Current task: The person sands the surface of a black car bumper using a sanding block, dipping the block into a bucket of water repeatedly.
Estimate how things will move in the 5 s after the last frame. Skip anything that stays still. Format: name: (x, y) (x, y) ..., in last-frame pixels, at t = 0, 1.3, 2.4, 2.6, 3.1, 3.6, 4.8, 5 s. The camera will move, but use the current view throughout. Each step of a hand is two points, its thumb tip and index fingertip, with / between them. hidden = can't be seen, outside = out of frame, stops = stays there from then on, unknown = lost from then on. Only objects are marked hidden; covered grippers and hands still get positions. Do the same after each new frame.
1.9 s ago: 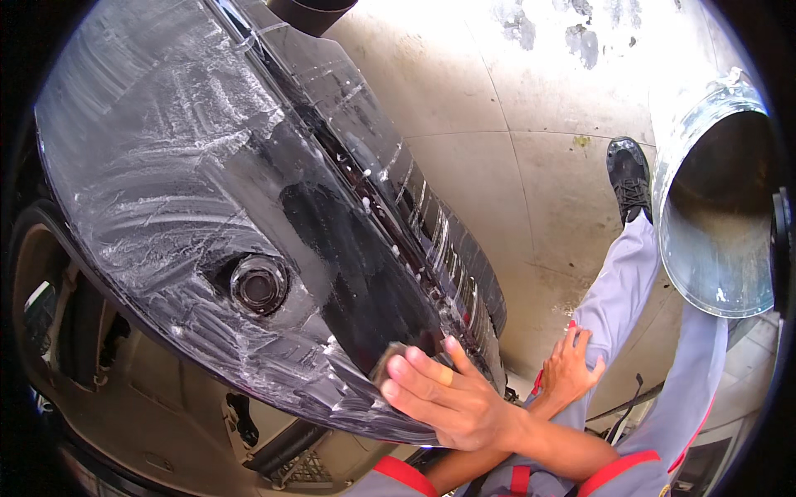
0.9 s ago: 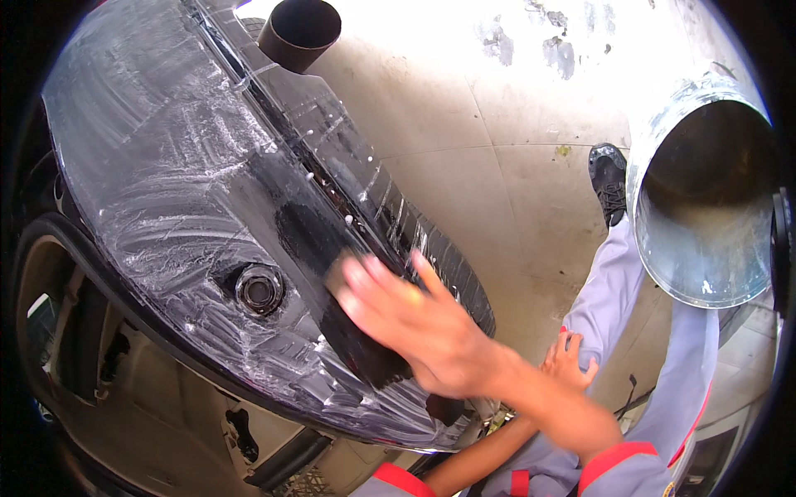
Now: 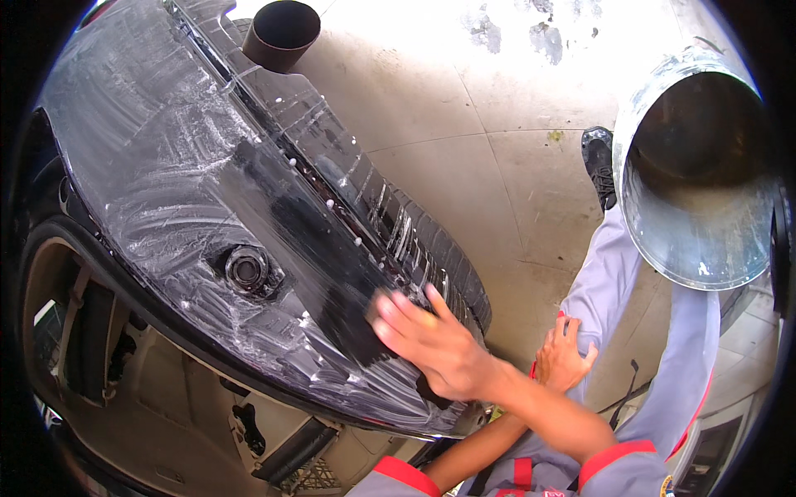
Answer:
small dark sanding block: (381, 309) (408, 335) (360, 297) (427, 361) (431, 364) (441, 378) (673, 131) (670, 136)
left hand: (590, 345)/(577, 322) (596, 348)/(583, 323) (579, 356)/(569, 339) (577, 357)/(568, 339) (578, 358)/(568, 339) (580, 358)/(570, 340) (581, 347)/(567, 332) (580, 346)/(567, 331)
right hand: (411, 336)/(364, 312) (427, 347)/(382, 329) (430, 348)/(391, 333) (448, 375)/(414, 362) (443, 376)/(410, 356) (450, 386)/(418, 370) (683, 171)/(674, 135) (674, 120)/(672, 103)

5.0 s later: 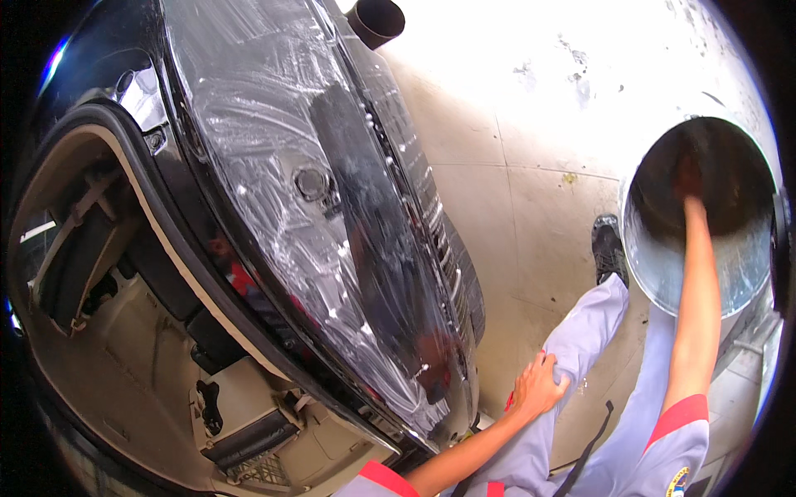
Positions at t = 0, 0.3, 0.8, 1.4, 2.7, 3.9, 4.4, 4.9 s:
small dark sanding block: (671, 182) (666, 190) (367, 168) (396, 282) (366, 233) (307, 98) (300, 64) (303, 95)
left hand: (564, 376)/(553, 360) (566, 380)/(553, 363) (582, 369)/(568, 351) (588, 366)/(572, 347) (577, 361)/(563, 344) (577, 363)/(566, 345) (577, 353)/(564, 333) (573, 356)/(560, 339)
right hand: (679, 176)/(680, 161) (658, 209)/(664, 180) (393, 273)/(368, 211) (402, 310)/(367, 258) (402, 285)/(352, 228) (373, 209)/(324, 141) (354, 172)/(313, 106) (352, 186)/(307, 121)

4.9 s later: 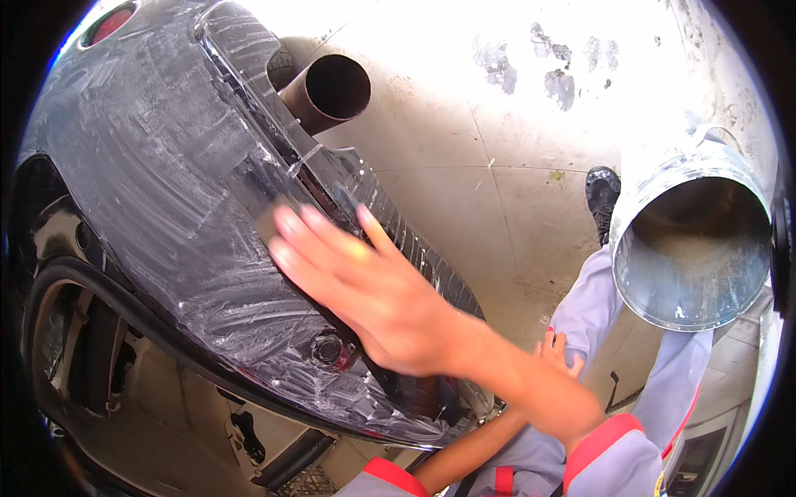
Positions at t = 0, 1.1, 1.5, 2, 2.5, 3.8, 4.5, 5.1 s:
small dark sanding block: (277, 221) (343, 272) (347, 282) (334, 263) (280, 197) (330, 279) (273, 202) (677, 183)
left hand: (573, 356)/(560, 341) (577, 356)/(563, 342) (578, 355)/(562, 341) (579, 358)/(564, 342) (584, 359)/(570, 342) (577, 359)/(564, 343) (584, 360)/(570, 344) (602, 364)/(585, 349)
right hand: (355, 305)/(294, 261) (376, 308)/(320, 268) (368, 315)/(315, 272) (367, 297)/(311, 258) (344, 272)/(279, 223) (373, 316)/(308, 273) (356, 282)/(297, 240) (670, 189)/(671, 169)

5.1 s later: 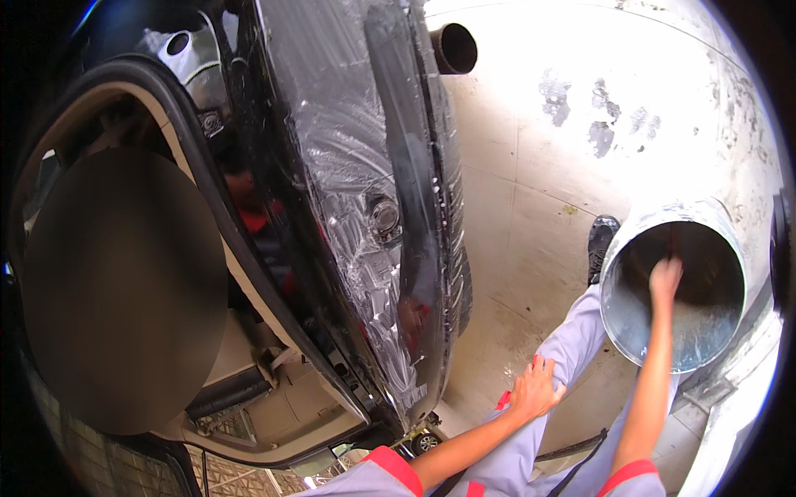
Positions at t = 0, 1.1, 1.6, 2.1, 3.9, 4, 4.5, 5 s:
small dark sanding block: (672, 253) hidden hidden (694, 246) (700, 354) (715, 367) hidden hidden
paint-stained water bucket: (673, 290) (673, 290) (673, 290) (673, 290) (673, 290) (673, 290) (666, 280) (680, 208)
left hand: (560, 385)/(548, 367) (570, 395)/(558, 378) (560, 414)/(548, 405) (545, 410)/(537, 398) (560, 399)/(553, 373) (578, 373)/(567, 344) (594, 308)/(607, 311) (594, 231)/(618, 238)
right hand: (664, 256)/(670, 240) (675, 252)/(675, 236) (686, 260)/(688, 245) (692, 272)/(699, 243) (688, 374)/(702, 363) (701, 379)/(714, 373) (691, 334)/(689, 319) (702, 292)/(698, 277)

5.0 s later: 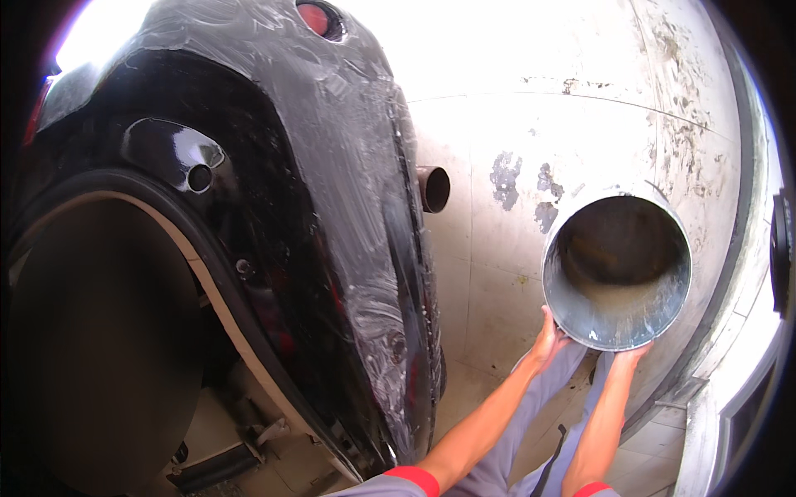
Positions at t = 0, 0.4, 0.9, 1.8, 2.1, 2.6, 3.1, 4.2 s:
small dark sanding block: hidden hidden (714, 166) (376, 209) (385, 225) (373, 209) (362, 162) (364, 158)
paint-stained water bucket: (617, 270) (617, 189) (617, 141) stops
left hand: (543, 304)/(565, 302) (552, 243)/(576, 248) (585, 326)/(564, 302) (548, 368)/(533, 345) (545, 369)/(530, 345) (545, 371)/(531, 346) (543, 368)/(528, 344) (538, 365)/(524, 341)
right hand: (649, 322)/(645, 310) (672, 258)/(661, 248) (715, 166)/(716, 158) (379, 259)/(372, 201) (386, 257)/(374, 199) (389, 255)/(370, 197) (388, 237)/(373, 178) (363, 198)/(366, 130)

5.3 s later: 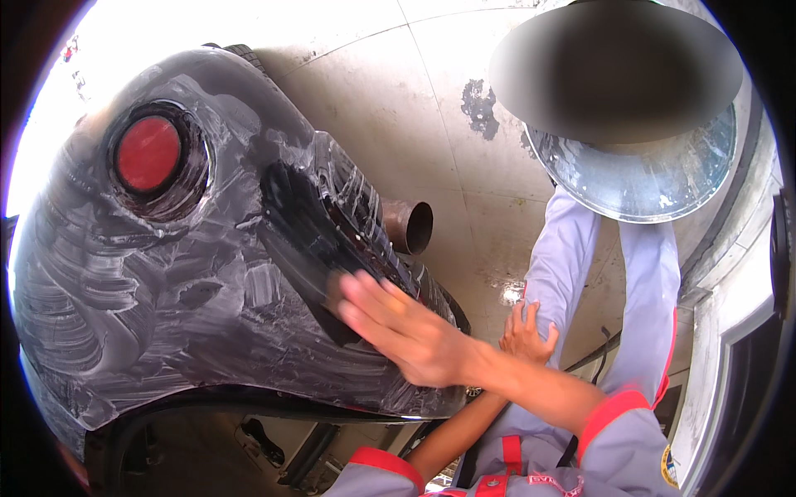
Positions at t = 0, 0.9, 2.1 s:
small dark sanding block: (340, 291) (385, 317) (352, 298)
right hand: (384, 330)/(342, 300) (397, 339)/(368, 313) (404, 336)/(365, 311)

